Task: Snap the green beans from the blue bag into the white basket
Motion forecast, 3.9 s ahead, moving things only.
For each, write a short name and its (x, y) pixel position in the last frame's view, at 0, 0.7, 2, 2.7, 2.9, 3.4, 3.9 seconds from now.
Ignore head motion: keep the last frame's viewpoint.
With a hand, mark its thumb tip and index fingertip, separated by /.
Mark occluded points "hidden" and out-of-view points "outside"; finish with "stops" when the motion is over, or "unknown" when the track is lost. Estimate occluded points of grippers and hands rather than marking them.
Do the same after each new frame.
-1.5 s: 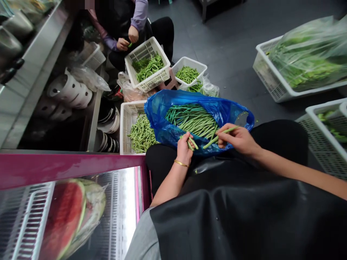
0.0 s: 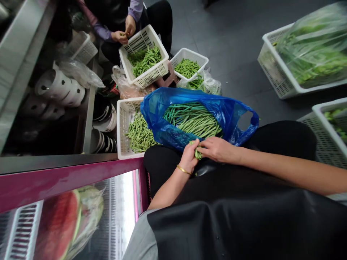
bunch of snapped green bean pieces: (197, 152) (197, 145) (191, 138) (199, 158) (192, 151) (199, 156) (201, 157)
long green bean: hidden hidden (181, 122) (213, 143) (217, 136) (209, 153) (211, 152)
left hand: (201, 139)/(199, 144) (203, 134)/(207, 136) (200, 130)/(197, 131) (212, 152)/(213, 152) (196, 141)/(196, 145) (211, 153)/(207, 151) (211, 154)/(211, 153)
right hand: (203, 154)/(200, 152) (211, 116)/(208, 116) (206, 130)/(207, 132) (213, 131)/(211, 135) (210, 134)/(211, 135) (212, 140)/(210, 145) (213, 142)/(223, 149)

